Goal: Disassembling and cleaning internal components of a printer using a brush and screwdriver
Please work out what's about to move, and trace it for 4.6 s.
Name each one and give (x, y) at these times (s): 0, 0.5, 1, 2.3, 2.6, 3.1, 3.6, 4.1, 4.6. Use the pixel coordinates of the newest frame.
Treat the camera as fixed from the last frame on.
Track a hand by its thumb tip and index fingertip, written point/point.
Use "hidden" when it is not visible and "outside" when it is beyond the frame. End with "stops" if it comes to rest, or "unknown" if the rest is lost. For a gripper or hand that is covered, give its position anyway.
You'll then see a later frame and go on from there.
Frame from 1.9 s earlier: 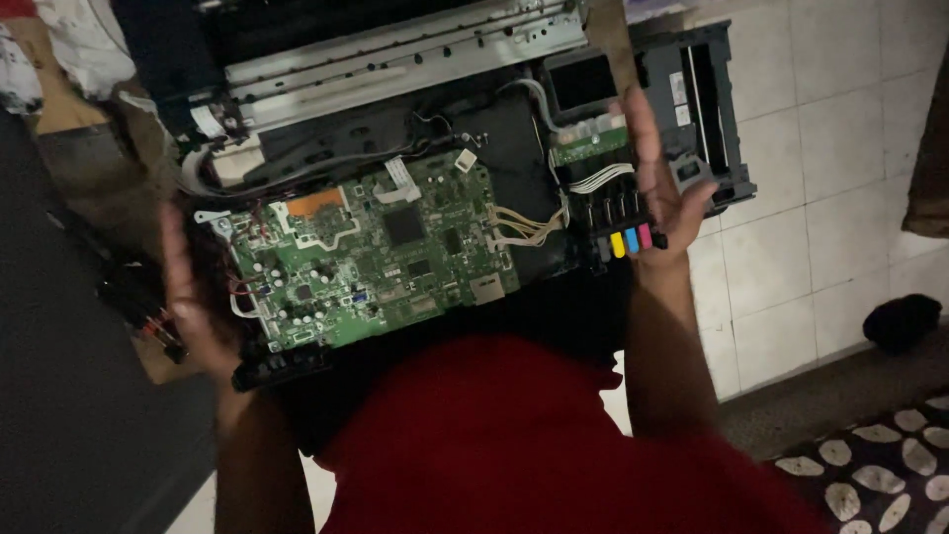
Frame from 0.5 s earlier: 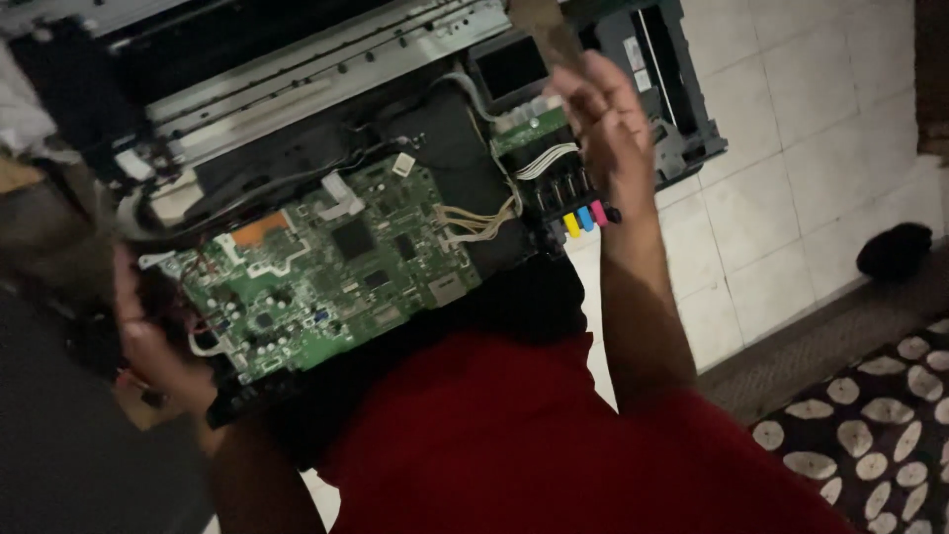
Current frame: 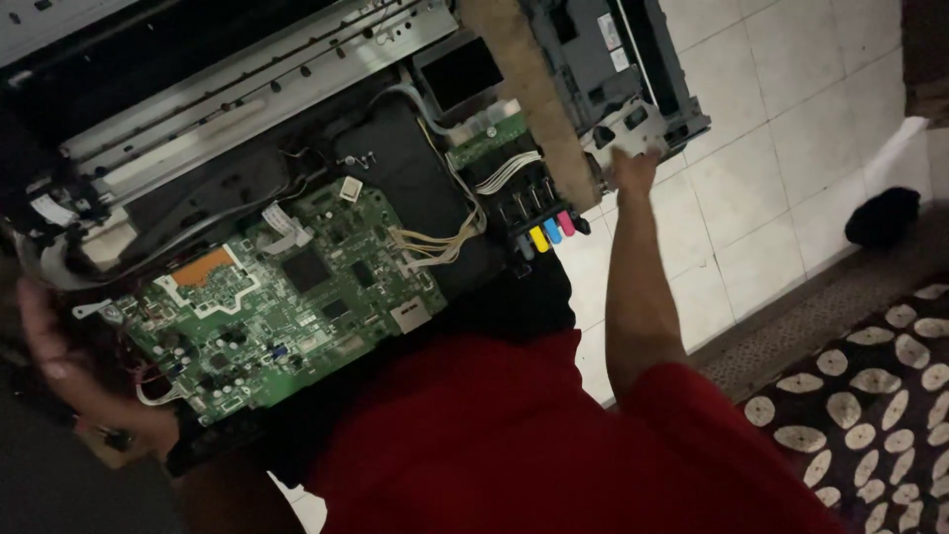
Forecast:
silver metal shield plate: (626, 133) (627, 135) (637, 129) (477, 75) (370, 116) (277, 204) (208, 251) (147, 249) (351, 235)
left hand: (58, 365)/(29, 278) (61, 360)/(43, 276) (47, 357)/(27, 275) (165, 482)/(130, 436) (289, 452)/(232, 399) (218, 372)/(234, 335) (91, 414)/(152, 340) (266, 402)/(257, 357) (446, 393)/(429, 343)
right hand: (616, 142)/(653, 141) (599, 161)/(634, 161) (614, 169)/(618, 186) (536, 242)/(563, 235) (417, 299)/(442, 289) (326, 359)/(380, 328) (369, 377)/(374, 299) (382, 392)/(368, 298) (362, 416)/(364, 291)

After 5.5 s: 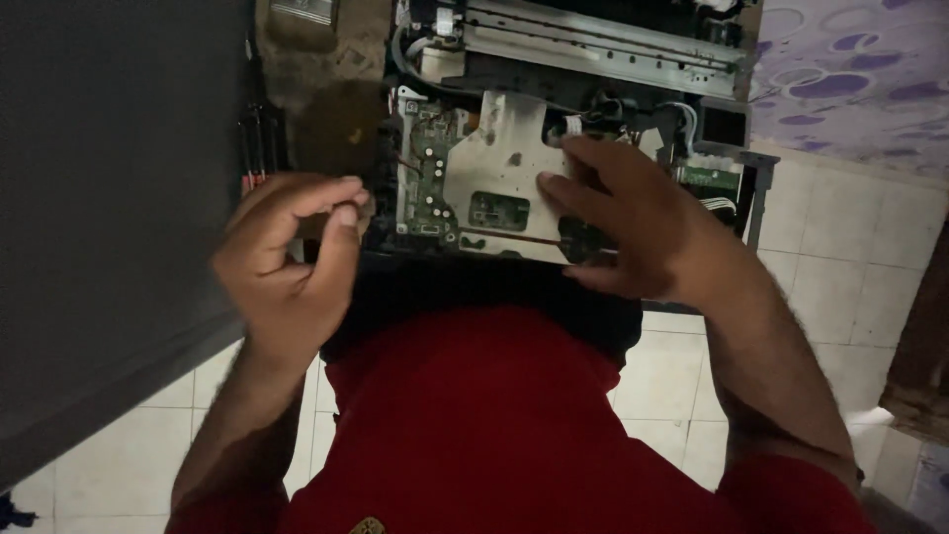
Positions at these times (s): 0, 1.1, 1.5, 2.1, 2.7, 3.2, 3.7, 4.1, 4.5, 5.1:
silver metal shield plate: (519, 178) (529, 191) (523, 189) (518, 192) (522, 190) (472, 156) (474, 143) (468, 148) stops
left hand: (348, 198)/(358, 188) (497, 172)/(505, 99) (511, 157)/(508, 93) (501, 169)/(504, 97) (510, 176)/(505, 102) (589, 287)/(656, 138) (602, 277)/(658, 134) (588, 266)/(653, 133) (588, 263)/(660, 141) (581, 265)/(651, 135)
right hand: (573, 269)/(549, 183) (589, 289)/(617, 168) (593, 292)/(642, 168) (593, 292)/(639, 170) (611, 283)/(686, 160) (613, 278)/(673, 142) (598, 287)/(661, 138) (628, 276)/(649, 212) (619, 243)/(625, 250) (622, 254)/(627, 239)

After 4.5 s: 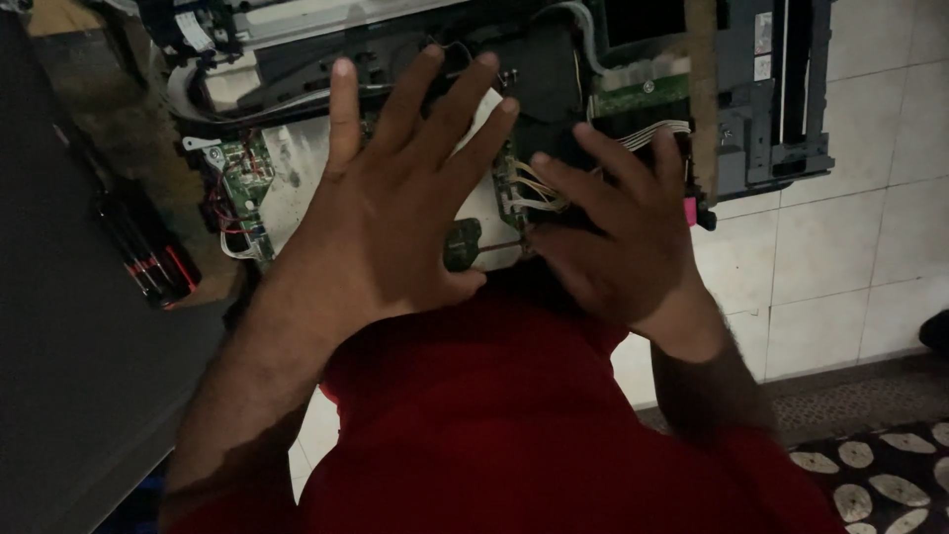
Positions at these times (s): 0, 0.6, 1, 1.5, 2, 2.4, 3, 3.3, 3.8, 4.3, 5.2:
silver metal shield plate: (300, 181) (301, 181) (387, 200) stops
black and red multi-bit screwdriver: (144, 245) (144, 245) (144, 245) hidden hidden hidden (123, 179) (104, 338) (481, 357) (501, 360) (216, 309)
left hand: (488, 274)/(514, 105) (486, 273)/(501, 98) (434, 308)/(394, 92) (207, 262)/(9, 183) (157, 209)/(63, 160) (199, 213)/(118, 150) (170, 211)/(127, 167) (116, 316)/(58, 250) (440, 439)/(404, 292) (522, 392)/(486, 248) (166, 298)/(23, 254)
right hand: (527, 234)/(535, 242) (529, 249)/(531, 230) (551, 282)/(553, 223) (494, 305)/(482, 252) (490, 290)/(482, 252) (486, 301)/(473, 260) (478, 302)/(469, 286) (433, 365)/(433, 375) (470, 309)/(453, 271) (477, 289)/(473, 291) (521, 82)/(518, 88)

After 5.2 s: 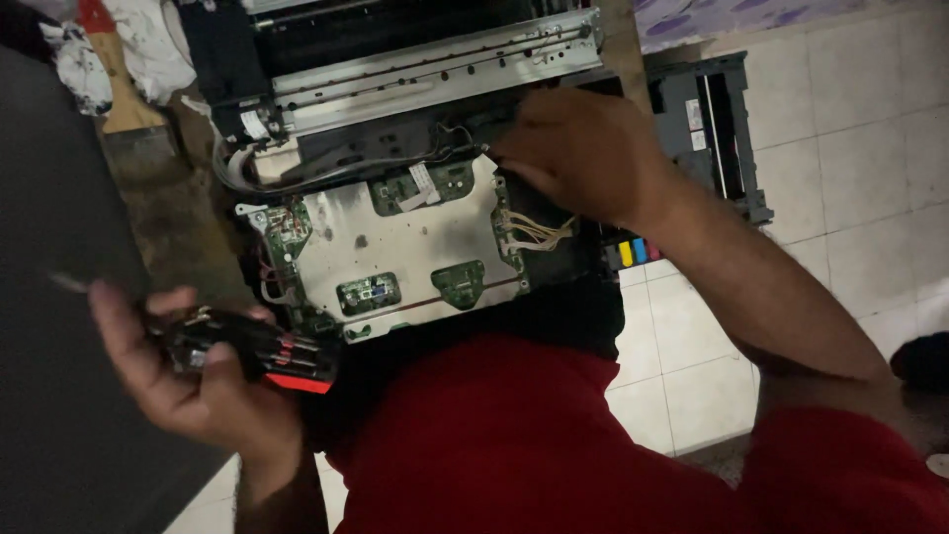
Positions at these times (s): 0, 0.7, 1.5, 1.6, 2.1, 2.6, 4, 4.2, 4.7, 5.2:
left hand: (218, 332)/(103, 295) (221, 335)/(103, 300) (224, 331)/(116, 293) (227, 332)/(116, 294) (225, 333)/(113, 293) (225, 334)/(114, 294) (220, 342)/(97, 308) (218, 342)/(99, 306) (221, 338)/(100, 300) (189, 368)/(83, 327)
right hand: (509, 150)/(507, 155) (503, 149)/(502, 149) (512, 174)/(510, 167) (514, 185)/(509, 180) (507, 183)/(504, 179) (506, 179)/(506, 179) (527, 156)/(515, 146) (517, 162)/(497, 142) (519, 155)/(501, 152) (520, 160)/(523, 157)

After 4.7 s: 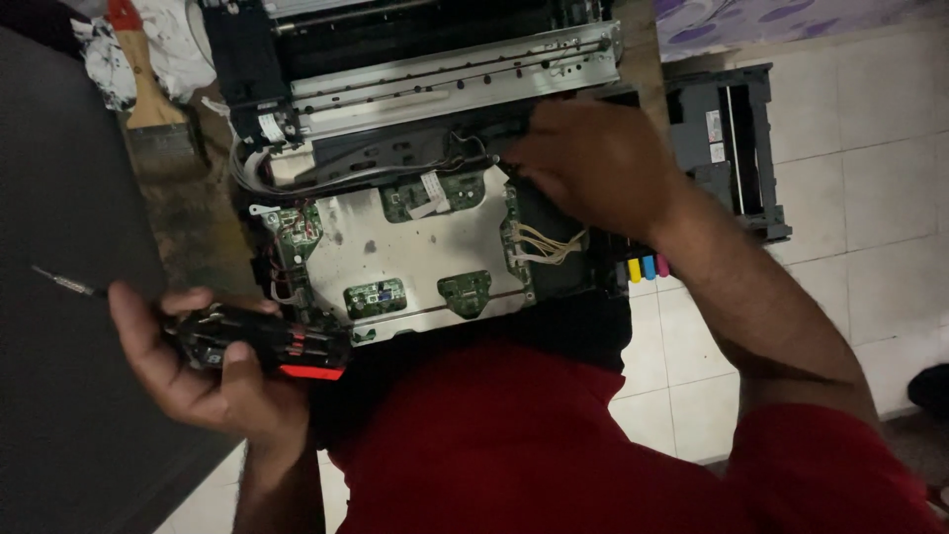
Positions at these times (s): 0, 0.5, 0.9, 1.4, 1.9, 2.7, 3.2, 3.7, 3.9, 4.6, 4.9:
black and red multi-bit screwdriver: (261, 341) (250, 362) (421, 410) (491, 368) (528, 361) (651, 376) (705, 372) (728, 372) (725, 371) (724, 391) (719, 342)
left hand: (231, 336)/(118, 294) (199, 364)/(101, 320) (455, 404)/(456, 379) (503, 397)/(515, 396) (450, 326)/(489, 329) (546, 342)/(569, 346) (561, 347)/(572, 338) (512, 318)/(519, 309) (509, 311)/(512, 306) (517, 320)/(520, 330) (530, 321)/(525, 321)
right hand: (531, 165)/(513, 162) (532, 172)/(535, 168) (555, 433)/(532, 420) (518, 412)/(516, 384) (567, 316)/(556, 244) (611, 383)/(684, 315) (641, 396)/(669, 323) (676, 398)/(697, 321) (657, 392)/(677, 328) (642, 410)/(642, 346) (662, 381)/(674, 282)

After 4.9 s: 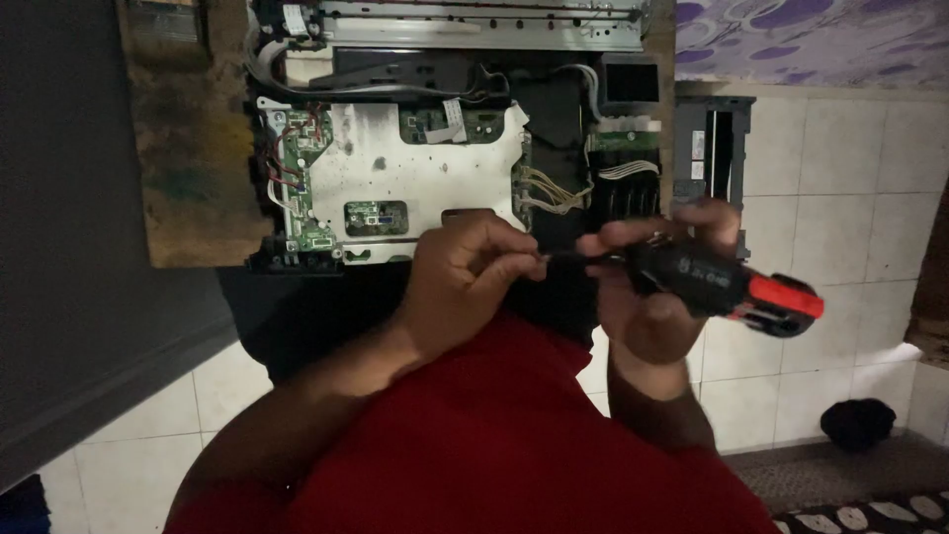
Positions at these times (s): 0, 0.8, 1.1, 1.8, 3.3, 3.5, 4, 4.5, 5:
black and red multi-bit screwdriver: (719, 282) (734, 248) (737, 270) (764, 262) (481, 217) (517, 243) (521, 253) (546, 221) (547, 230)
left hand: (536, 254)/(530, 255) (536, 263)/(539, 256) (529, 252)/(528, 244) (507, 253)/(523, 252) (464, 208)/(489, 197) (503, 253)/(523, 225) (502, 262)/(536, 229) (531, 255)/(505, 244) (528, 261)/(511, 251)
right hand: (663, 310)/(683, 226) (608, 281)/(665, 199) (617, 285)/(634, 229) (672, 297)/(669, 234) (584, 302)/(564, 242) (537, 287)/(553, 212) (534, 280)/(523, 203) (547, 265)/(525, 203) (516, 284)/(549, 226)

